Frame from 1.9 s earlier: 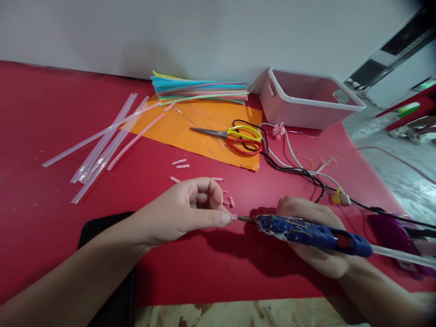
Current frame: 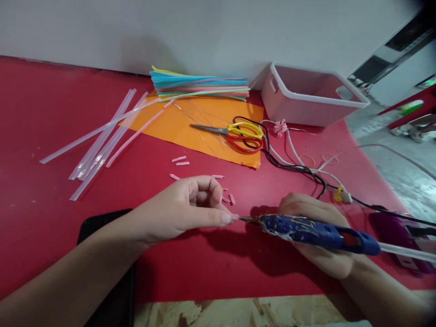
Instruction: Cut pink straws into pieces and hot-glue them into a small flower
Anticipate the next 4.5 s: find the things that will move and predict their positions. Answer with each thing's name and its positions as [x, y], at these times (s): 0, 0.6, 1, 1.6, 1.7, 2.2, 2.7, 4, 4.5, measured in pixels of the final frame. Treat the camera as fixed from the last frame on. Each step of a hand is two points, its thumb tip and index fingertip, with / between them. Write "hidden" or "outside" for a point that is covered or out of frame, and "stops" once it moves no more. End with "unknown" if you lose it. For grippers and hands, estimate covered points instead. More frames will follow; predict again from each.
blue hot glue gun: [314, 232] [314, 231] [315, 231] [316, 231] [316, 231] [316, 232] [316, 233] [324, 226] [314, 223]
left hand: [237, 217]/[217, 207] [237, 216]/[216, 205] [238, 217]/[216, 207] [238, 214]/[214, 204] [238, 214]/[214, 204] [237, 218]/[215, 207] [239, 219]/[215, 208] [237, 214]/[211, 205] [237, 210]/[209, 203]
right hand: [292, 235]/[282, 231] [290, 235]/[282, 230] [289, 234]/[280, 230] [291, 234]/[282, 230] [291, 234]/[282, 229] [291, 236]/[283, 231] [293, 237]/[283, 231] [288, 229]/[286, 227] [283, 225]/[283, 226]

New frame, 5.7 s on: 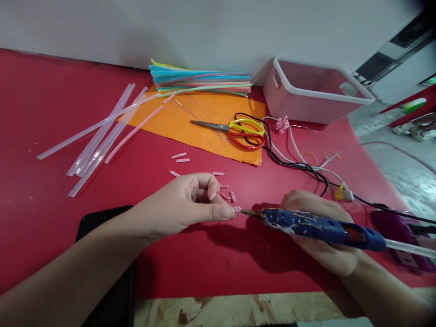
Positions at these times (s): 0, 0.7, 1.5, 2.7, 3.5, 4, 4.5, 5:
short pink straw piece: [236, 210] [237, 213] stops
left hand: [239, 209]/[210, 200] [238, 214]/[209, 202] [238, 217]/[210, 205] [239, 218]/[210, 205] [240, 218]/[210, 205] [240, 220]/[209, 206] [237, 218]/[209, 205] [236, 217]/[209, 204]
right hand: [288, 228]/[283, 227] [290, 231]/[285, 229] [290, 230]/[283, 229] [293, 234]/[284, 230] [302, 242]/[286, 232] [296, 237]/[285, 230] stops

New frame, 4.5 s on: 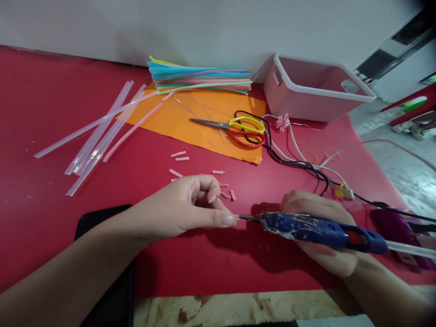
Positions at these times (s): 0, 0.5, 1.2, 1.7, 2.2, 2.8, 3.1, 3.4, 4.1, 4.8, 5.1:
blue hot glue gun: [317, 230] [318, 231] [323, 238] [327, 240] [332, 241] [321, 237] [318, 234] [316, 231] [307, 214] [305, 217] [307, 219]
short pink straw piece: [236, 217] [236, 215] [235, 212] [204, 158] [207, 164] stops
short pink straw piece: [182, 159] [182, 159] [182, 159] hidden hidden [183, 158] [183, 159] [206, 159] [225, 189] [235, 199] [235, 203]
left hand: [237, 217]/[209, 204] [236, 216]/[209, 203] [237, 212]/[211, 203] [205, 159]/[196, 159] [205, 163]/[203, 160] [182, 156]/[182, 157] [180, 159]/[180, 163] [203, 160]/[198, 166] [229, 195]/[224, 196] [238, 203]/[229, 206] [235, 207]/[227, 210]
right hand: [296, 235]/[285, 229] [297, 237]/[286, 231] [303, 245]/[288, 235] [319, 250]/[296, 237] [312, 245]/[303, 240] [307, 244]/[299, 238] [305, 238]/[296, 236] [302, 234]/[295, 233] [283, 215]/[286, 218] [281, 218]/[284, 221] [283, 220]/[283, 222]

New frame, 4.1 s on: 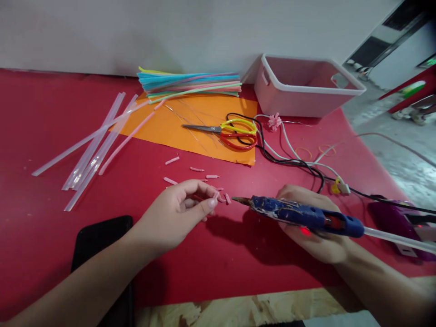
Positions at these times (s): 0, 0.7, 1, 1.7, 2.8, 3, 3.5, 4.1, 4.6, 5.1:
blue hot glue gun: [300, 214] [298, 217] [300, 219] [304, 225] stops
short pink straw piece: [216, 195] [225, 206] [225, 209] [227, 221] [226, 226] [226, 222] stops
left hand: [222, 201]/[217, 201] [230, 209]/[221, 212] [227, 212]/[220, 216] [232, 228]/[217, 219] [231, 227]/[204, 218] [232, 223]/[213, 214] [230, 218]/[214, 213] stops
right hand: [277, 217]/[280, 219] [275, 219]/[278, 223] [277, 221]/[277, 224] [282, 228]/[280, 231] [282, 233]/[278, 234] [279, 230]/[277, 231] stops

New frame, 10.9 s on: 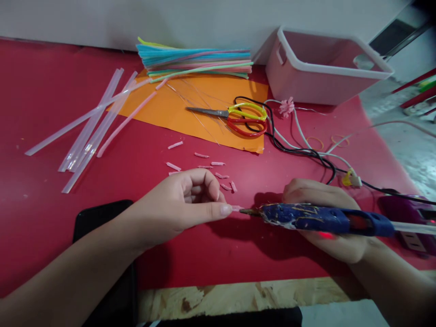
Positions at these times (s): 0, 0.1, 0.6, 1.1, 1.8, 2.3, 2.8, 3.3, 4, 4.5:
short pink straw piece: [236, 208] [235, 209] [235, 210] [230, 198] [192, 160] stops
short pink straw piece: [176, 144] [176, 144] [176, 144] [176, 144] [175, 143] [175, 142] [191, 141] [228, 187] [232, 207] [233, 211]
left hand: [235, 209]/[212, 201] [235, 210]/[213, 202] [236, 211]/[214, 204] [228, 197]/[209, 193] [182, 160]/[182, 160] [176, 148]/[180, 149] [189, 145]/[185, 152] [227, 189]/[225, 195] [233, 209]/[229, 216] [233, 213]/[230, 220]
right hand: [293, 227]/[285, 219] [293, 226]/[285, 219] [291, 223]/[288, 219] [302, 231]/[285, 223] [297, 225]/[294, 227] [294, 224]/[293, 227] [297, 222]/[294, 225] [286, 210]/[286, 213] [289, 224]/[287, 222] [287, 222]/[286, 222]

